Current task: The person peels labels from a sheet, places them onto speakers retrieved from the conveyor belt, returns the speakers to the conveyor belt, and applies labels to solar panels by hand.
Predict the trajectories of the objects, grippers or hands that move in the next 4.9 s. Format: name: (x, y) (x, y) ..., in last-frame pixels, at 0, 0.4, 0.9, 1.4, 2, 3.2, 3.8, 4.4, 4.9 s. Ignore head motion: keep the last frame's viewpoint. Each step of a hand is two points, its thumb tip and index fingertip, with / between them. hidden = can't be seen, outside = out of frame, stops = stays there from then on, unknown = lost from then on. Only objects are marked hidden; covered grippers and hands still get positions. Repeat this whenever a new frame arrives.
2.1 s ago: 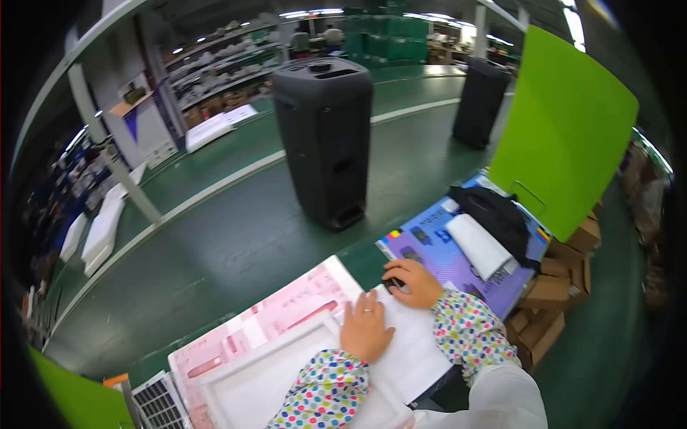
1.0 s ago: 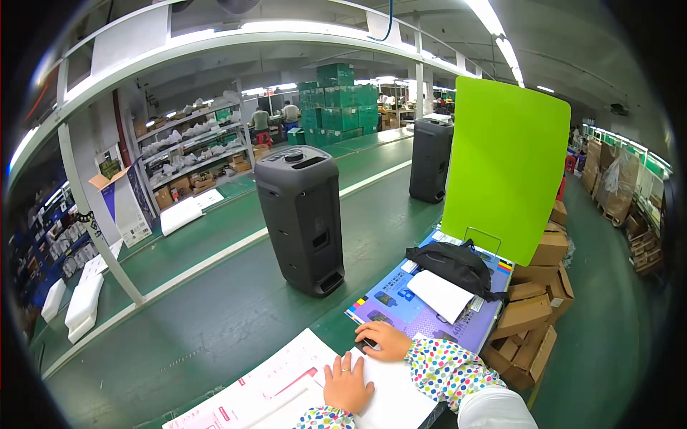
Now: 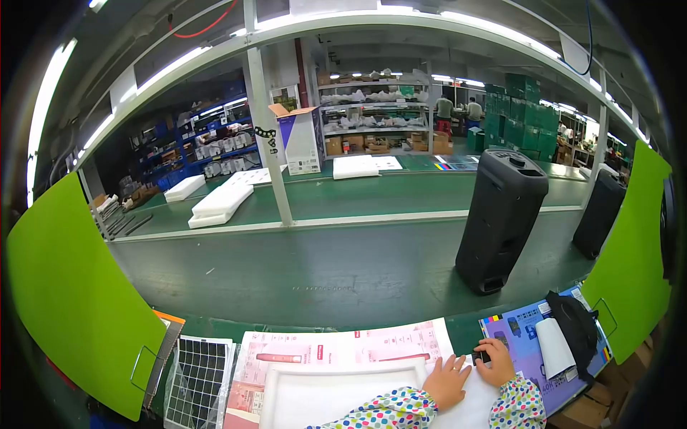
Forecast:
right hand: (479, 363)/(479, 351) (479, 362)/(480, 352) (479, 363)/(479, 352) (479, 363)/(480, 352) (484, 359)/(480, 350) (489, 355)/(479, 349) (486, 355)/(479, 348) (481, 362)/(480, 350) (499, 351)/(492, 343)

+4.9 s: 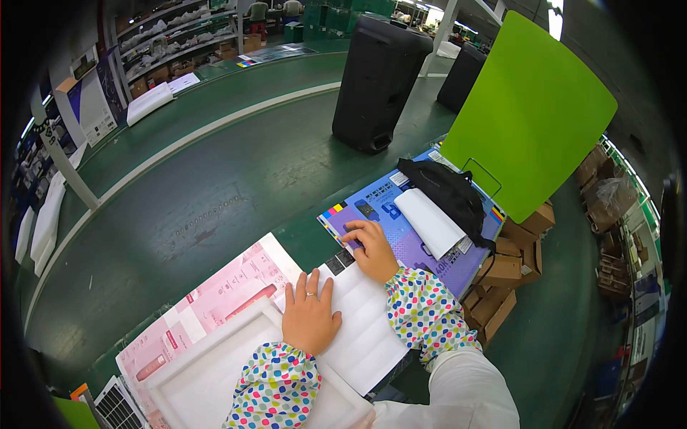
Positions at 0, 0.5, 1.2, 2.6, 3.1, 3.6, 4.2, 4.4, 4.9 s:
right hand: (359, 249)/(346, 242) (355, 246)/(348, 245) (346, 265)/(338, 255) stops

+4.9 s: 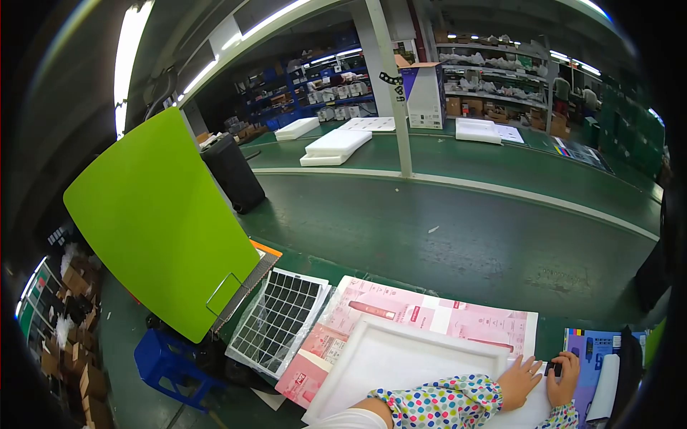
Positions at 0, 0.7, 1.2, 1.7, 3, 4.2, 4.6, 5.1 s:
small black label: (557, 369) (556, 371) (561, 370) (569, 359) (564, 360) (564, 359) (563, 360) (575, 352)
left hand: (522, 400)/(538, 375) (521, 399)/(538, 374) (523, 397)/(540, 374) (523, 397)/(540, 374) (521, 401)/(539, 376) (518, 401)/(530, 378) (521, 402)/(539, 374) (524, 399)/(552, 377)
right hand: (553, 374)/(557, 364) (556, 369)/(558, 365) (559, 368)/(561, 365) (574, 360)/(574, 356) (566, 362)/(567, 359) (566, 363)/(567, 359) (567, 362)/(568, 359) (574, 361)/(580, 354)

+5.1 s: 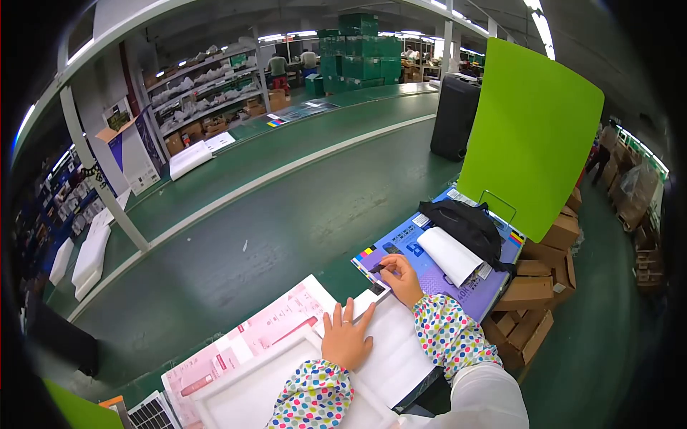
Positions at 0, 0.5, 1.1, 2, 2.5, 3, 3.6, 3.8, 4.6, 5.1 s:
small black label: (377, 268) (374, 272) (381, 272) (376, 266) (368, 268) (364, 269) (385, 255) stops
right hand: (382, 274)/(382, 265) (378, 286)/(376, 267) (379, 283)/(377, 265) (377, 289)/(373, 264) (376, 296)/(369, 268) (377, 295)/(370, 266) (385, 271)/(387, 249) stops

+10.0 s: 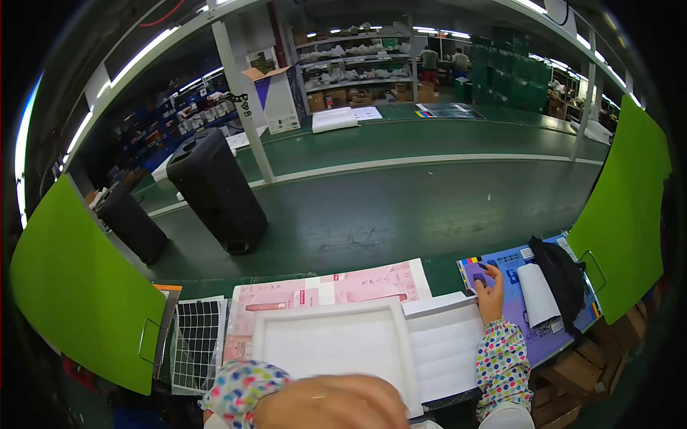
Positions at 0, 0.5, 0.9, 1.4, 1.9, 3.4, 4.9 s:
tall black speaker: (218, 193) (218, 193) (218, 193) (218, 193) (218, 193) (307, 284) (349, 319)
small black label: (483, 267) (484, 265) (485, 266) (485, 266) (485, 266) (403, 358) (321, 282)
left hand: outside outside outside outside outside (257, 149)/(258, 137) (310, 332)/(307, 305)
right hand: (477, 283)/(487, 266) (478, 282)/(488, 266) (479, 282)/(489, 264) (480, 282)/(490, 264) (481, 282)/(489, 265) (403, 350)/(395, 355) (318, 272)/(330, 275)

